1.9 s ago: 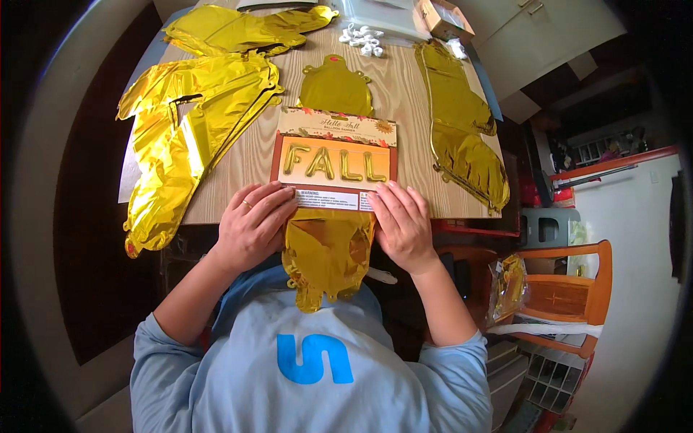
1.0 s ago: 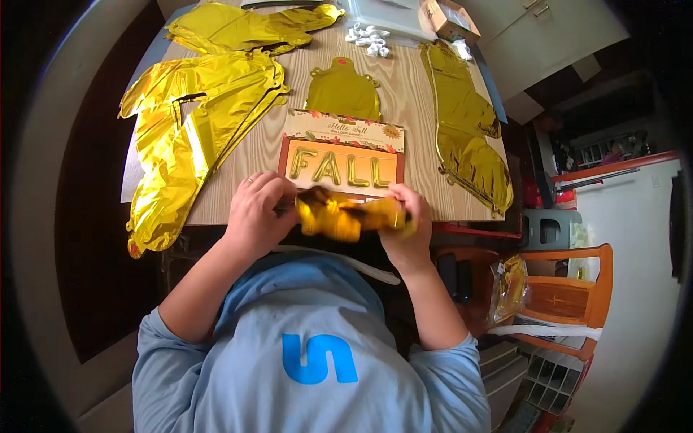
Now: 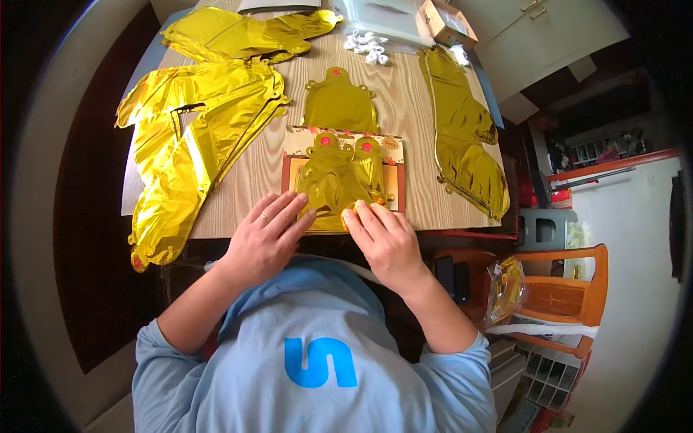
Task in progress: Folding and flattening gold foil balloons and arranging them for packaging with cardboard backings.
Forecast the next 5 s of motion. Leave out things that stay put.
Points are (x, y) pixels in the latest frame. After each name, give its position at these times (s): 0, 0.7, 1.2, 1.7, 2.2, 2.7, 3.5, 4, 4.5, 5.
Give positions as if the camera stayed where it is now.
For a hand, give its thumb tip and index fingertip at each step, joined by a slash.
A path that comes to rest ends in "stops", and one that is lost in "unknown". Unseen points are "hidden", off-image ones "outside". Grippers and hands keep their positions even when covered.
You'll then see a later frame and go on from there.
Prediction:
folded gold foil letter balloon: (341, 173) (328, 146) (374, 138) (353, 149) (356, 147) (359, 146) (362, 135) (355, 141) (352, 156) (356, 119)
cardboard backing card printed FALL: (392, 178) (374, 177) (329, 172) (302, 155) (308, 195) (410, 165) stops
left hand: (296, 236)/(309, 207) (314, 232)/(321, 215) (320, 243)/(334, 210) (308, 239)/(321, 173) (308, 164)/(319, 109) (303, 157)/(325, 109) (333, 199)/(367, 165) (327, 148)/(339, 105) (363, 139)/(377, 107) (377, 203)/(383, 143)
right hand: (360, 235)/(351, 212) (377, 219)/(380, 213) (392, 201)/(375, 205) (403, 229)/(404, 227) (350, 257)/(348, 211) (328, 264)/(325, 217) (329, 259)/(322, 217) (337, 246)/(319, 210) (331, 258)/(317, 215) (405, 185)/(411, 166)

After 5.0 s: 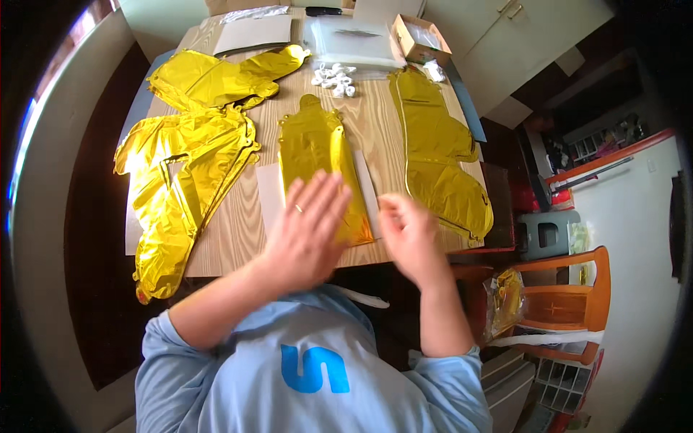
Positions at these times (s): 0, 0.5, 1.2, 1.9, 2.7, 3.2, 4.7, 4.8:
folded gold foil letter balloon: (318, 162) (307, 188) (303, 192) (299, 195) (309, 196) (308, 194) (310, 179) (315, 205)
cardboard backing card printed FALL: (271, 195) (258, 219) (250, 221) (388, 154) (263, 206) (358, 227) (362, 240) (362, 231)
left hand: (346, 239)/(344, 183) (319, 280)/(325, 237) (302, 273)/(315, 246) (294, 272)/(307, 249) (288, 266)/(286, 224) (269, 250)/(270, 211) (330, 257)/(358, 221) (322, 217)/(344, 179)
right hand: (372, 220)/(379, 200) (354, 209)/(363, 212) (342, 215)/(352, 220) (424, 172)/(426, 180) (332, 275)/(339, 242) (287, 296)/(279, 255) (281, 305)/(275, 264) (279, 304)/(273, 263)

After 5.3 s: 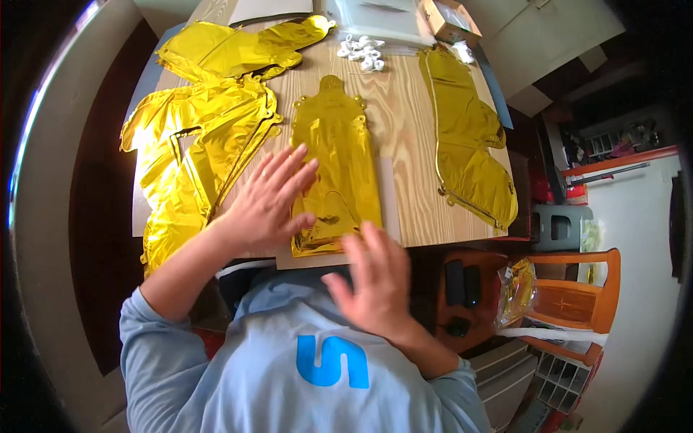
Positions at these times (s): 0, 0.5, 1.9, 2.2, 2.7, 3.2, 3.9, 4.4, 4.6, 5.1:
folded gold foil letter balloon: (335, 171) (340, 208) (343, 246) (342, 249) (336, 262) (338, 270) (336, 285) (351, 213) (358, 214) (355, 217)
cardboard backing card printed FALL: (388, 206) (390, 244) (393, 299) (391, 303) (389, 315) (393, 314) (400, 298) (343, 262) stops
left hand: (311, 216)/(313, 160) (301, 264)/(301, 212) (296, 259)/(303, 227) (295, 262)/(305, 245) (292, 269)/(301, 247) (294, 264)/(297, 249) (293, 240)/(276, 246) (341, 205)/(340, 158) (356, 235)/(359, 179) (347, 220)/(357, 176)
right hand: (327, 280)/(345, 237) (384, 267)/(375, 255) (387, 254)/(395, 219) (388, 264)/(385, 240) (378, 281)/(378, 249) (384, 282)/(383, 259) (388, 254)/(387, 254) (375, 183)/(383, 182) (385, 190)/(397, 163) (345, 292)/(358, 246)

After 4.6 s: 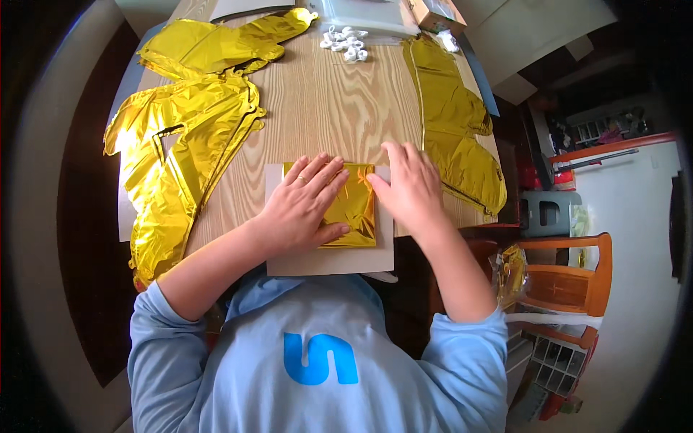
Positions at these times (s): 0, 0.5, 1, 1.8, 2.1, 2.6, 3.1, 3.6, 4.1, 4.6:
folded gold foil letter balloon: (346, 206) (344, 208) (328, 211) (340, 222) (338, 223) (331, 209) (334, 201) (342, 202) (332, 203) (339, 200)
left hand: (345, 227)/(346, 171) (335, 212)/(345, 167) (359, 224)/(376, 187) (345, 211)/(359, 163) (344, 214)/(357, 163) (337, 162)/(334, 158) (334, 153)/(312, 147) (337, 212)/(344, 173) (332, 216)/(341, 172) (332, 218)/(336, 171)
right hand: (373, 180)/(384, 153) (336, 286)/(348, 238) (340, 284)/(349, 237) (392, 253)/(396, 251) (372, 242)/(365, 243) (372, 242)/(370, 238) (373, 235)/(373, 235) (371, 233)/(377, 237) (327, 215)/(351, 164) (340, 211)/(359, 165)

